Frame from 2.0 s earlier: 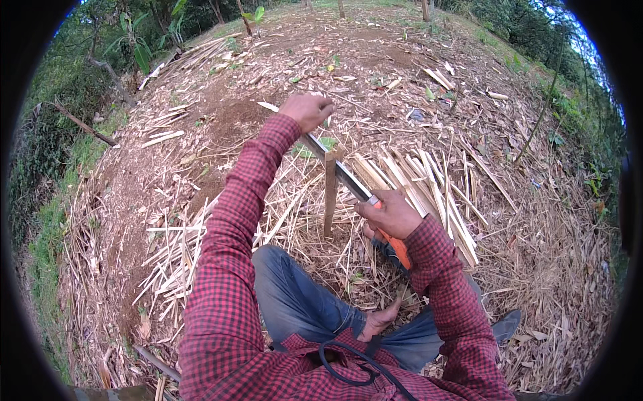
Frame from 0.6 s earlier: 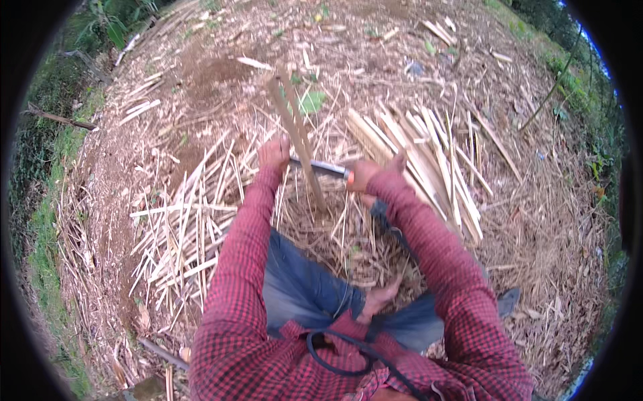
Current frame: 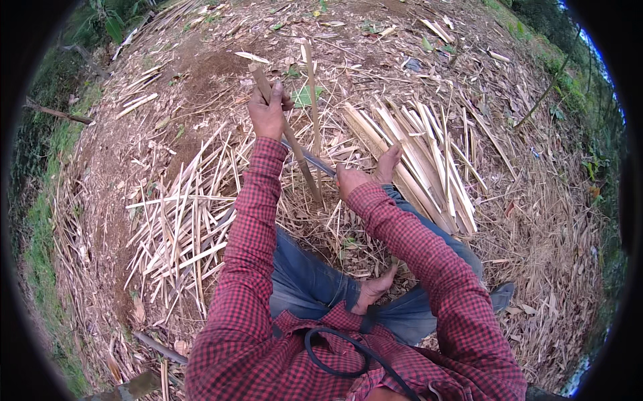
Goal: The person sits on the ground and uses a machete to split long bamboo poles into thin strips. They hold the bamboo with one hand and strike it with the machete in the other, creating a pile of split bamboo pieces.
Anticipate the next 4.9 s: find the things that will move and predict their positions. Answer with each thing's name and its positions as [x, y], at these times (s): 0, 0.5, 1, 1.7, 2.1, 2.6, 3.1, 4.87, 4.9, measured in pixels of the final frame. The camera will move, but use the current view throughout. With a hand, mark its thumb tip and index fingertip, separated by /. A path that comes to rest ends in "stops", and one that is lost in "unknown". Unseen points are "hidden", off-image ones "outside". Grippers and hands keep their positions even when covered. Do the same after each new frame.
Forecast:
machete with orange handle: [316, 162] [354, 117] [316, 111] [311, 110] [306, 117] [310, 107] [322, 120] [343, 181] [338, 184]
long bamboo slat: [289, 135] [298, 153] [308, 173] [318, 178] [318, 178] [316, 173] [320, 165] [288, 152] [286, 155]
left hand: [278, 84]/[281, 87] [286, 112]/[274, 95] [307, 130]/[279, 100] [315, 133]/[291, 102] [312, 135]/[288, 102] [313, 135]/[293, 100] outside [251, 107]/[247, 98] [248, 115]/[244, 106]
right hand: [340, 191]/[344, 182] [361, 178]/[369, 165] [335, 180]/[352, 167] [345, 186]/[365, 171] [346, 190]/[366, 171] [338, 188]/[359, 176] [351, 195]/[370, 185] [353, 226]/[360, 215] [349, 231]/[357, 219]

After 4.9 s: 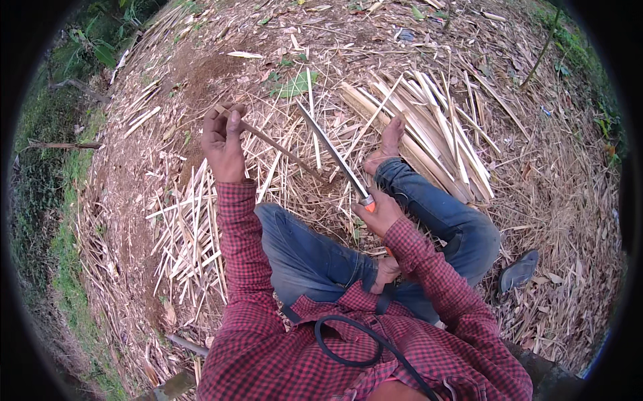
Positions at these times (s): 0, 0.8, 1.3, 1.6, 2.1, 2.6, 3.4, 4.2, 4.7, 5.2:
machete with orange handle: [340, 162] [304, 205] [344, 196] [347, 196] [347, 200] [344, 192] [300, 199] [317, 202] [343, 202] [357, 202]
long bamboo slat: [269, 141] [258, 184] [260, 177] [258, 166] [254, 192] [257, 190] [270, 194] [269, 194] [262, 182] [253, 186]
left hand: [234, 111]/[229, 103] [212, 186]/[206, 180] [213, 171]/[209, 167] [210, 157]/[198, 150] [219, 174]/[227, 173] [175, 194]/[194, 186] [194, 203]/[217, 207] [190, 200]/[210, 210] [182, 176]/[199, 185] [173, 188]/[176, 185]
right hand: [357, 208]/[365, 195] [337, 237]/[340, 220] [365, 223]/[370, 216] [371, 222]/[374, 217] [373, 227]/[378, 217] [368, 227]/[373, 218] [339, 234]/[344, 221] [353, 234]/[359, 226] [369, 227]/[373, 218] [371, 227]/[375, 226]

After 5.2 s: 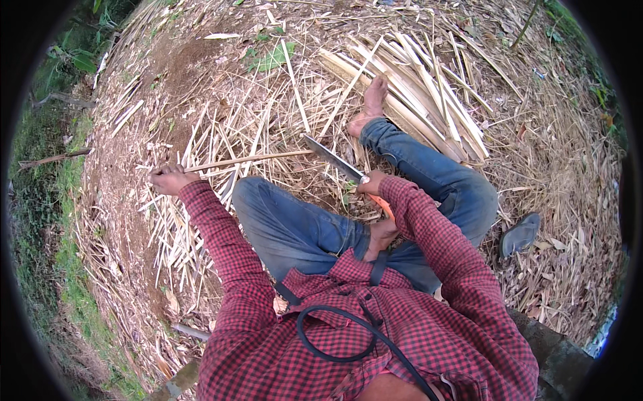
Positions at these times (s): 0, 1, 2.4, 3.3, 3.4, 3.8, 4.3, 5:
machete with orange handle: [344, 167] [283, 169] [325, 175] [324, 171] [295, 176] [278, 186] [283, 187] [337, 173]
left hand: [156, 175]/[158, 171] [156, 171]/[180, 187] [151, 166]/[168, 180] [142, 205]/[176, 187] [143, 211]/[179, 193] [147, 205]/[184, 185] [142, 195]/[177, 178] [135, 175]/[169, 160]
right hand: [360, 192]/[364, 191] [318, 206]/[324, 192] [353, 203]/[359, 196] [352, 204]/[358, 196] [338, 211]/[343, 196] [326, 219]/[330, 203] [334, 219]/[339, 204] [357, 198]/[362, 198]

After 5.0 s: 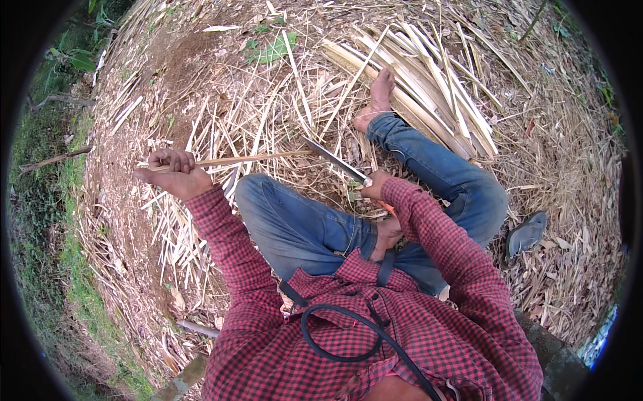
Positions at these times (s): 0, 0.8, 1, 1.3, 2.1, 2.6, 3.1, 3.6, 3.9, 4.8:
machete with orange handle: [344, 167] [295, 178] [321, 176] [323, 172] [330, 155] [307, 139] [320, 147] [333, 154] [331, 164] [337, 165]
long bamboo slat: [227, 160] [233, 167] [233, 166] [234, 162] [188, 167] [273, 165] [300, 169] [325, 190] [326, 186] [347, 204]
left hand: [132, 179]/[167, 162] [144, 181]/[174, 166] [145, 185]/[174, 169] [142, 180]/[175, 165] [116, 179]/[146, 170] [211, 114]/[231, 123] [250, 114]/[266, 121] [297, 153]/[310, 148] [293, 144]/[300, 140] [326, 193]/[345, 196]
right hand: [364, 194]/[369, 193] [342, 211]/[348, 198] [355, 206]/[361, 193] [359, 204]/[364, 192] [354, 191]/[361, 183] [330, 214]/[331, 195] [342, 215]/[341, 198] [346, 208]/[348, 198] [350, 227]/[354, 210] [355, 223]/[354, 210]

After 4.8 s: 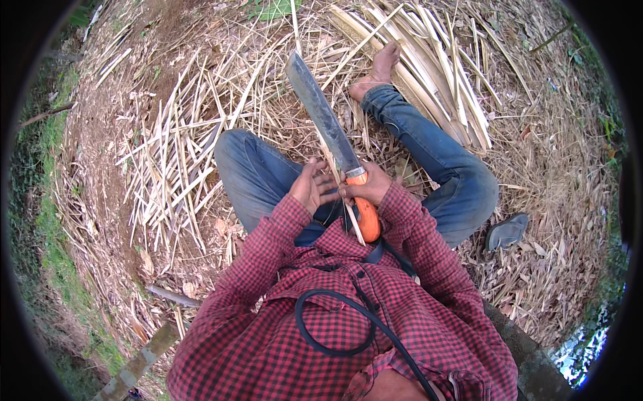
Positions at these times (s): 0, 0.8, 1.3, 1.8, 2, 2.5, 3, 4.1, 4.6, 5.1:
machete with orange handle: [330, 128] [425, 28] [290, 97] [294, 107] [352, 35] [348, 36] [347, 68] [348, 63] [380, 17] [371, 21]
long bamboo slat: [334, 170] [314, 127] [300, 80] [296, 71] [307, 80] [332, 80] [327, 83] [334, 87] [343, 87] [337, 91]
left hand: [313, 157]/[331, 163] [325, 177]/[333, 171] [298, 160]/[315, 154] [293, 151]/[310, 152] [296, 176]/[314, 173] [307, 188]/[322, 183] [304, 176]/[318, 176] [318, 180]/[325, 159] [322, 193]/[332, 172] [308, 205]/[318, 179]
right hand: [341, 191]/[342, 178] [403, 73]/[413, 67] [356, 140]/[363, 119] [363, 104]/[359, 90] [407, 74]/[413, 58] [420, 63]/[420, 44] [426, 102]/[429, 79] [411, 98]/[413, 81] [434, 59]/[437, 41] [436, 47]/[442, 34]

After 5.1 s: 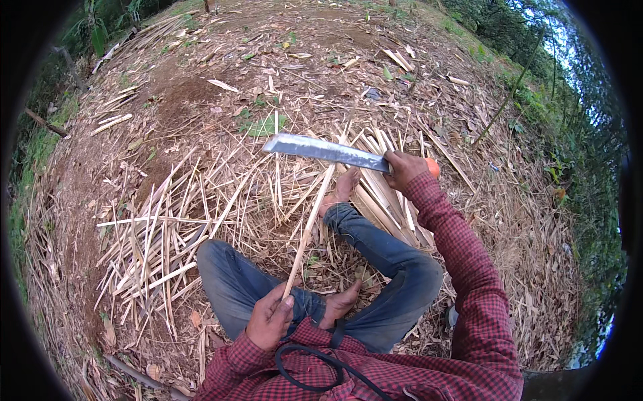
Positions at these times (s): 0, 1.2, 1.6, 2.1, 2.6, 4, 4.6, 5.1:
machete with orange handle: [338, 153] [300, 185] [371, 116] [282, 244] [304, 183] [417, 198] [405, 204] [443, 181]
long bamboo slat: [313, 214] [293, 219] [299, 209] [286, 194] [284, 206] hidden hidden hidden
left hand: [291, 297]/[297, 280] [281, 293]/[290, 275] [274, 299]/[282, 283] [274, 266]/[280, 256] [275, 284]/[275, 267] [158, 258]/[137, 244] unknown
right hand: [385, 171]/[390, 159] [352, 202]/[354, 185] [392, 156]/[400, 148] [349, 242]/[344, 225] [359, 204]/[360, 190] [415, 223]/[424, 216] [403, 230]/[409, 227] [434, 219]/[439, 215]

